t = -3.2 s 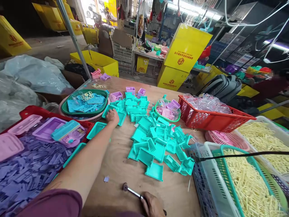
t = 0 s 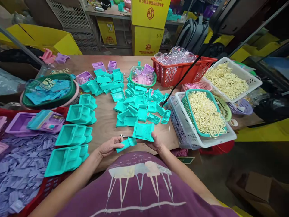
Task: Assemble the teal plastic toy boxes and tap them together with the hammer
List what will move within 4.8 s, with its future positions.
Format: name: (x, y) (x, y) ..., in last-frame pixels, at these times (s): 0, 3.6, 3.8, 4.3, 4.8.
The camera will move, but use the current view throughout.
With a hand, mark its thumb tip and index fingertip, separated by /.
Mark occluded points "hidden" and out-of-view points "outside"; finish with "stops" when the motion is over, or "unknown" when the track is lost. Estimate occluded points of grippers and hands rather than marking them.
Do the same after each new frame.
teal toy box half: (126, 144) (133, 132) (136, 132) (139, 131) (141, 131)
teal toy box half: (144, 131) (146, 132) (149, 130) (148, 128) (150, 128)
left hand: (126, 144)/(123, 144) (132, 128)/(133, 113) (139, 131)/(134, 112) (143, 133)/(134, 114) (145, 135)/(135, 115)
right hand: (152, 131)/(138, 129) (147, 135)/(143, 121) (152, 135)/(146, 121) (154, 135)/(147, 123) (156, 136)/(144, 126)

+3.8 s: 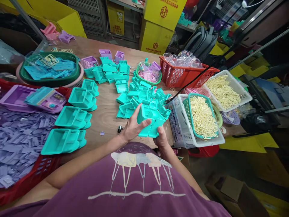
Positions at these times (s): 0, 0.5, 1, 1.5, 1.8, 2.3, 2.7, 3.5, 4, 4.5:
teal toy box half: (145, 121) (146, 121) (147, 122) (146, 122) (145, 122) (144, 118) (136, 119) (140, 127) (141, 125) (136, 126)
teal toy box half: (155, 122) (155, 120) (156, 120) (154, 121) (154, 121) (153, 121) (146, 119) (144, 123) (148, 123) (141, 125)
left hand: (150, 120)/(143, 103) (154, 121)/(143, 105) (155, 124)/(143, 107) (153, 123)/(142, 106) (150, 123)/(140, 106) (149, 130)/(144, 109) (145, 129)/(135, 114) (145, 134)/(141, 126) (141, 133)/(136, 109) (140, 126)/(137, 121)

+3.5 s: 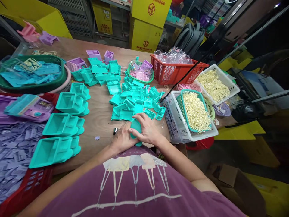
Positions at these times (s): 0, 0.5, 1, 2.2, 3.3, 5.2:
small hammer with black handle: (116, 131) (116, 131) (116, 131) (116, 131) (116, 131) (139, 140)
teal toy box half: (135, 128) (135, 126) (131, 127) (114, 135) (115, 145) (119, 139)
teal toy box half: (138, 124) (142, 124) (135, 126) (118, 131) (115, 137) (117, 134)
left hand: (140, 135)/(136, 127) (136, 134)/(129, 110) (135, 127)/(131, 122) (112, 137)/(109, 134) (116, 140)/(115, 138) (116, 134)/(111, 129)
right hand: (130, 129)/(131, 119) (134, 136)/(137, 114) (124, 139)/(132, 121) (112, 141)/(119, 123) (134, 135)/(134, 128) (144, 149)/(142, 150)

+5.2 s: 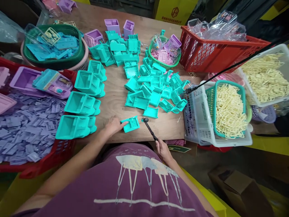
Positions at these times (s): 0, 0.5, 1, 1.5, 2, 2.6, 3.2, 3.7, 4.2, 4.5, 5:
small hammer with black handle: (151, 131) (149, 134) (148, 133) (148, 139) (139, 126) stops
teal toy box half: (131, 127) (131, 122) (134, 121) (131, 122) (129, 109) (114, 91) (88, 61) (88, 57) (88, 62) stops
teal toy box half: (130, 121) (131, 115) (133, 114) (129, 114) (132, 102) (116, 86) (89, 56) (88, 50) (90, 55) stops
teal toy box half: hidden hidden hidden hidden hidden hidden hidden hidden (122, 87) (112, 97) (121, 115)
left hand: (129, 121)/(124, 115) (126, 118)/(124, 111) (130, 119)/(129, 113) (124, 118)/(124, 113) (123, 111)/(120, 103) (112, 94)/(105, 83) (91, 62)/(91, 64) (99, 56)/(95, 54) (118, 78)/(119, 78) (109, 88)/(118, 90) (117, 120)/(125, 109)
right hand: (156, 142)/(153, 141) (156, 145)/(153, 141) (154, 143)/(152, 139) (155, 146)/(153, 143) (133, 127)/(143, 108) (122, 89)/(109, 79) (97, 61)/(90, 54) (123, 55)/(123, 57) (123, 76)/(125, 81) (128, 76)/(129, 71) (127, 80)/(128, 74)

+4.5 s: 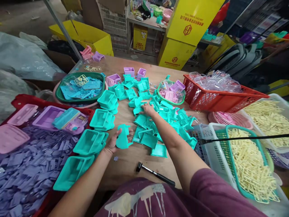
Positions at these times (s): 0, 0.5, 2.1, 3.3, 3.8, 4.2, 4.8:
teal toy box half: (123, 137) (129, 152) (169, 169) (207, 211) (206, 200) (207, 202) (205, 203)
teal toy box half: hidden (142, 107) outside (218, 214) outside (226, 216) (219, 212)
left hand: (123, 129)/(130, 128) (123, 159)/(133, 146) (173, 191)/(167, 155) outside/(209, 177) outside/(202, 168) outside/(204, 173) outside/(199, 176)
right hand: (140, 112)/(141, 108) (138, 116)/(140, 111) outside/(215, 183) outside/(237, 196) outside/(235, 190) outside/(242, 201) outside/(217, 173)

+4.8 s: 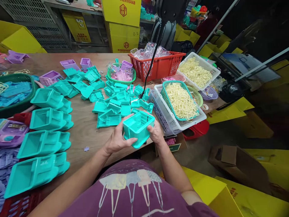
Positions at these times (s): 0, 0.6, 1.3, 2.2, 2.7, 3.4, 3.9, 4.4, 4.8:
teal toy box half: (134, 128) (133, 124) (122, 127) (127, 136) (130, 134) (120, 137) (119, 137) (117, 133) (108, 136)
teal toy box half: (143, 128) (141, 120) (127, 122) (129, 133) (133, 131) (121, 130) (120, 132) (119, 131) (116, 132)
left hand: (138, 139)/(132, 116) (139, 131)/(127, 114) unknown
right hand: (147, 128)/(145, 110) (153, 116)/(142, 111) (121, 124)/(124, 114) (123, 133)/(127, 132) (130, 131)/(131, 125) (128, 141)/(131, 126) (115, 145)/(117, 128) (109, 138)/(118, 130) (115, 146)/(118, 124)

